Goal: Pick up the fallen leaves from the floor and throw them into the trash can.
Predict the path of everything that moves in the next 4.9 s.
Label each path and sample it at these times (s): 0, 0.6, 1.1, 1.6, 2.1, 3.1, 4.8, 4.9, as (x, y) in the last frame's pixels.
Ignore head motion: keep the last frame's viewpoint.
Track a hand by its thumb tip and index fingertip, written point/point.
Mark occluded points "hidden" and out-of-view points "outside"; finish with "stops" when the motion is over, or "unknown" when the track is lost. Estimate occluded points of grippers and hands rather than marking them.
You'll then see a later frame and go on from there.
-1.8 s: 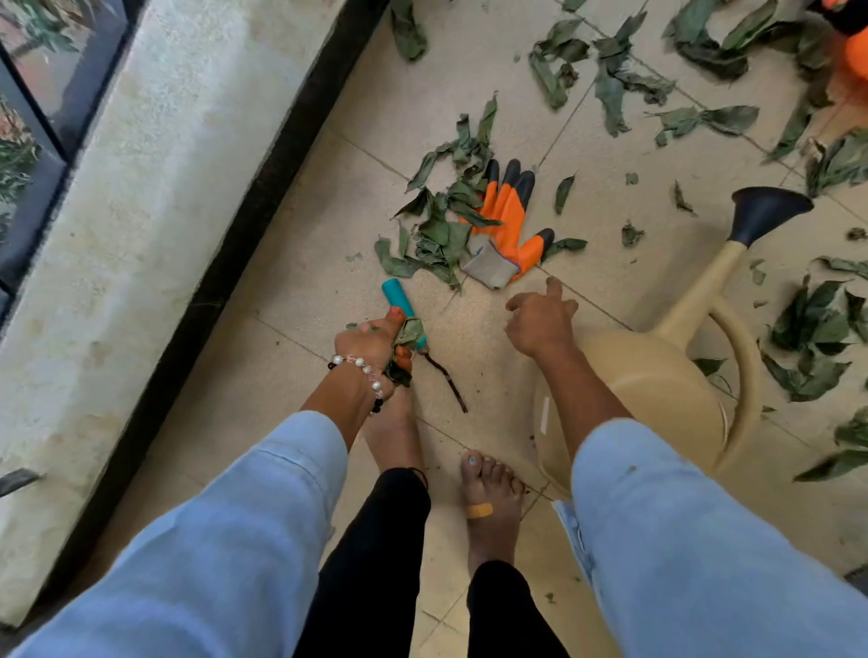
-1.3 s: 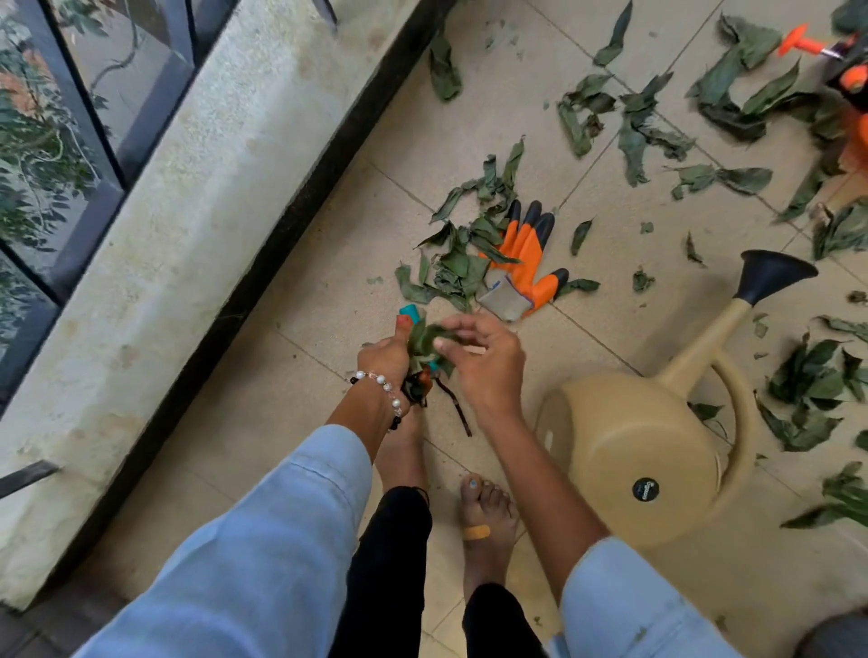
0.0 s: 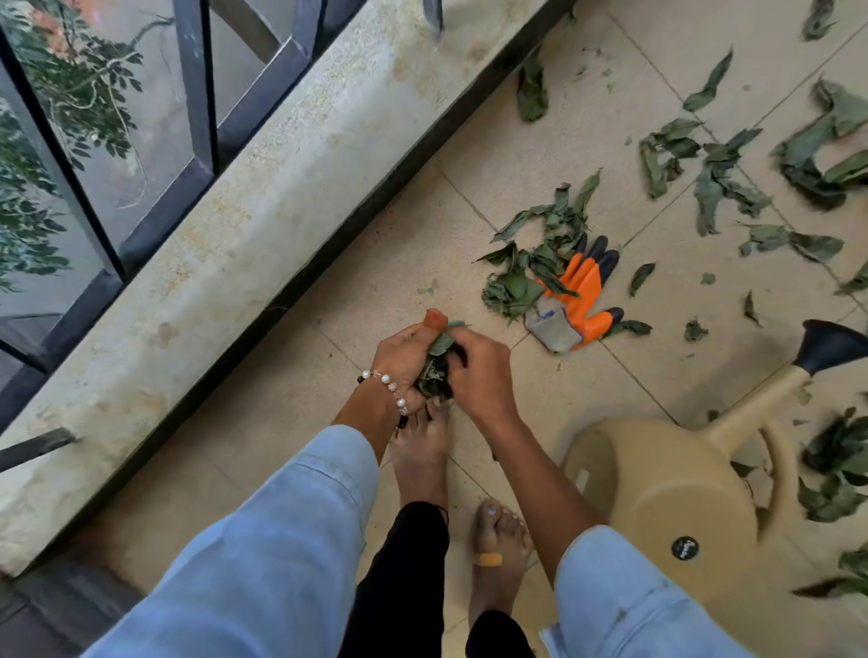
bunch of green leaves: (437, 366) (398, 366) (421, 370) (422, 362) (422, 375) (422, 362) (417, 337) (435, 334)
left hand: (443, 317)/(447, 333) (403, 340)/(409, 332) (432, 332)/(439, 324) (423, 302)/(434, 319) (428, 318)/(431, 330) (429, 307)/(430, 318) (425, 282)/(428, 307) (435, 279)/(437, 307)
right hand: (449, 353)/(434, 344) (492, 319)/(493, 312) (457, 367)/(420, 343) (505, 279)/(497, 268) (495, 322)/(475, 293) (491, 303)/(460, 247) (500, 300)/(495, 287) (515, 314)/(509, 294)

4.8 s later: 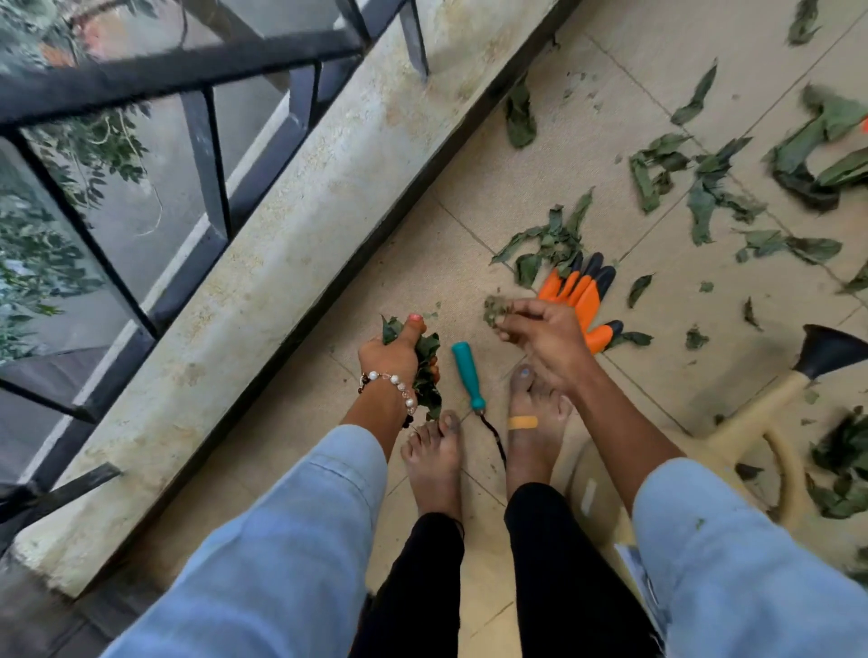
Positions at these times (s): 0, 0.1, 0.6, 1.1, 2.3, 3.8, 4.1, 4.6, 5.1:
bunch of green leaves: (423, 368) (436, 364) (721, 426) hidden hidden hidden hidden outside outside
right hand: (500, 327)/(495, 315) (513, 346)/(505, 328) unknown

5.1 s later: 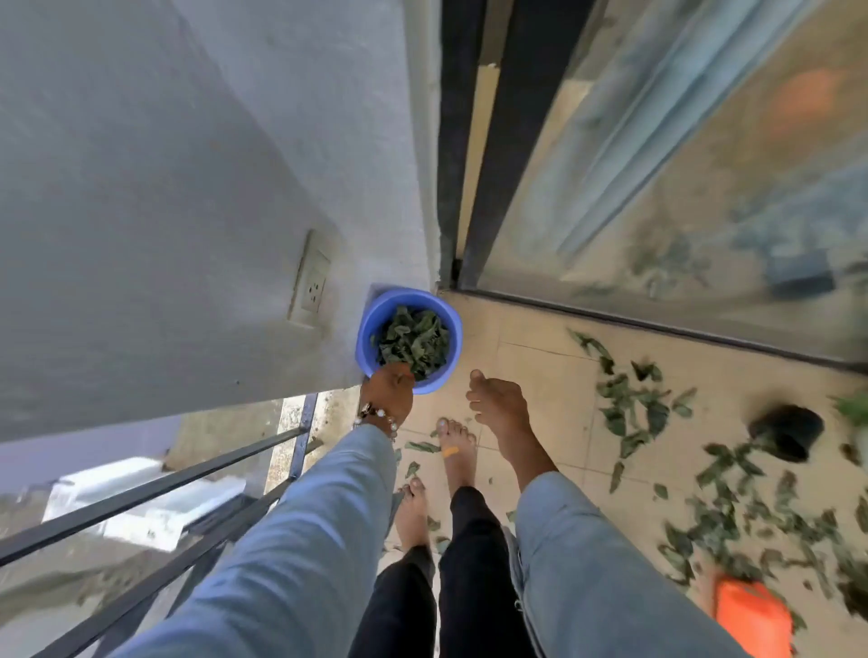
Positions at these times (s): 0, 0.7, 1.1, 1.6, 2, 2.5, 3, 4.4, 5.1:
left hand: (407, 377)/(414, 372) outside outside outside outside outside outside outside outside
right hand: (470, 371)/(463, 399) outside outside outside outside outside outside outside outside

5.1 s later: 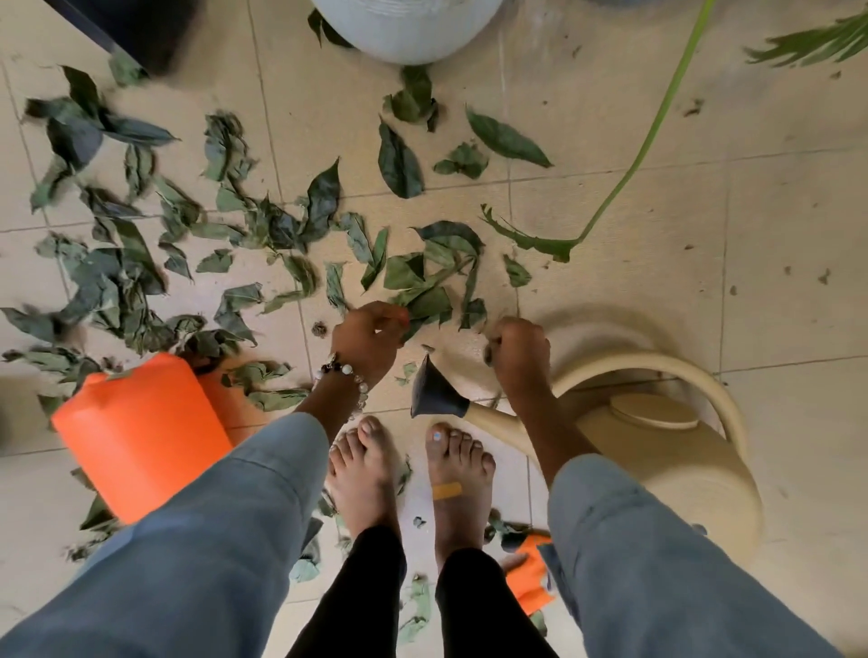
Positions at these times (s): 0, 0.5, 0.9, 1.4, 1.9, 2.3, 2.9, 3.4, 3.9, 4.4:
bunch of green leaves: hidden hidden hidden (319, 276) (302, 294) (285, 279) (254, 252) (234, 227) (195, 203) (201, 209)
left hand: (400, 320)/(413, 319) (370, 301)/(395, 307) (353, 250)/(384, 284) (297, 216)/(316, 251) (279, 255)/(309, 270) (293, 267)/(327, 259) (235, 237)/(245, 226) (209, 183)/(241, 193) (181, 189)/(176, 176) (185, 172)/(203, 172)
right hand: (497, 335)/(493, 329) (505, 288)/(512, 261) (440, 272)/(448, 254) (490, 183)/(484, 167) (456, 180)/(442, 159) (369, 234)/(373, 205) (406, 121)/(407, 111) (334, 108)/(329, 98) (278, 67)/(255, 40) (287, 81)/(282, 69)

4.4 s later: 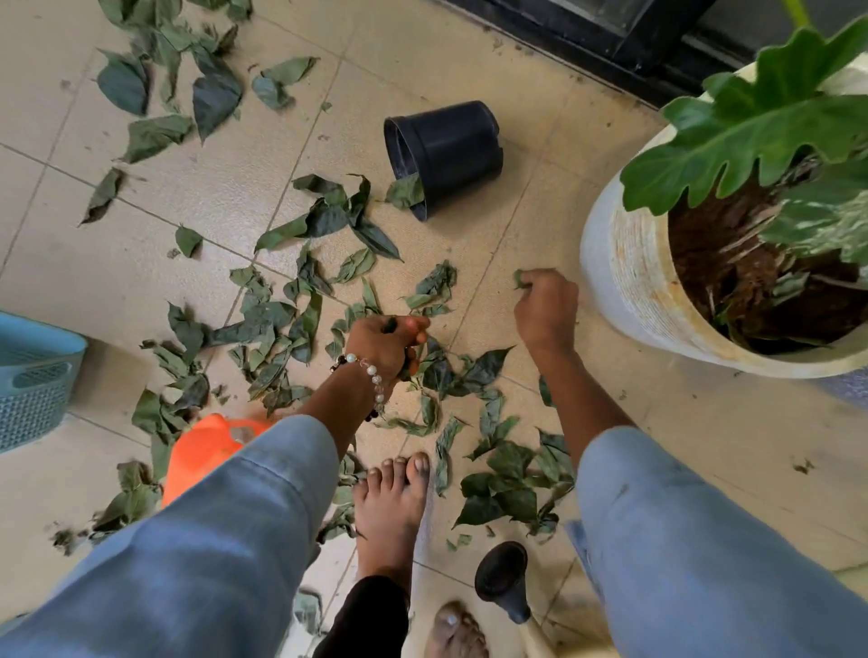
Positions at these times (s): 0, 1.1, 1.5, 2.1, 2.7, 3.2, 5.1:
bunch of green leaves: (408, 357) (477, 470) (475, 544) (446, 549) (462, 554) (474, 554) (394, 551)
left hand: (412, 319)/(430, 334) (482, 396)/(482, 443) (466, 492)/(481, 515) (451, 483)/(468, 530) (481, 484)/(492, 527) (474, 492)/(476, 510) (394, 499)/(415, 518)
right hand: (527, 291)/(525, 277) (495, 466)/(507, 449) (533, 523)/(517, 520) (572, 504)/(570, 481) (578, 509)/(578, 493) (496, 587)/(482, 569) (476, 482)/(471, 468)

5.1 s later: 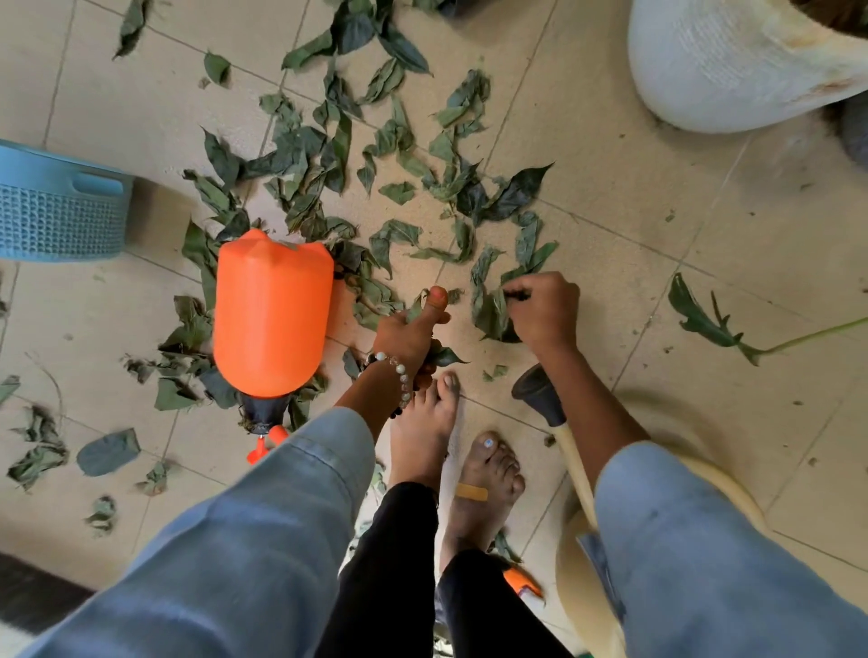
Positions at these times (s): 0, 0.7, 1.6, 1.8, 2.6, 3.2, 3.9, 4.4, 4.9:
bunch of green leaves: (431, 355) (408, 397) (396, 396) (404, 396) (398, 346) (395, 317) (395, 319) (396, 313) (407, 309)
left hand: (430, 302)/(451, 331) (400, 331)/(411, 367) (378, 315)/(399, 371) (389, 318)/(414, 371) (398, 299)/(386, 324) (414, 270)/(405, 284) (418, 261)/(411, 297) (423, 264)/(403, 296) (424, 246)/(415, 290)
right hand: (512, 294)/(507, 283) (484, 341)/(462, 333) (472, 382)/(476, 383) (471, 372)/(469, 367) (474, 316)/(443, 308) (532, 259)/(527, 251) (494, 281)/(495, 272) (533, 244)/(531, 231) (484, 272)/(491, 257)

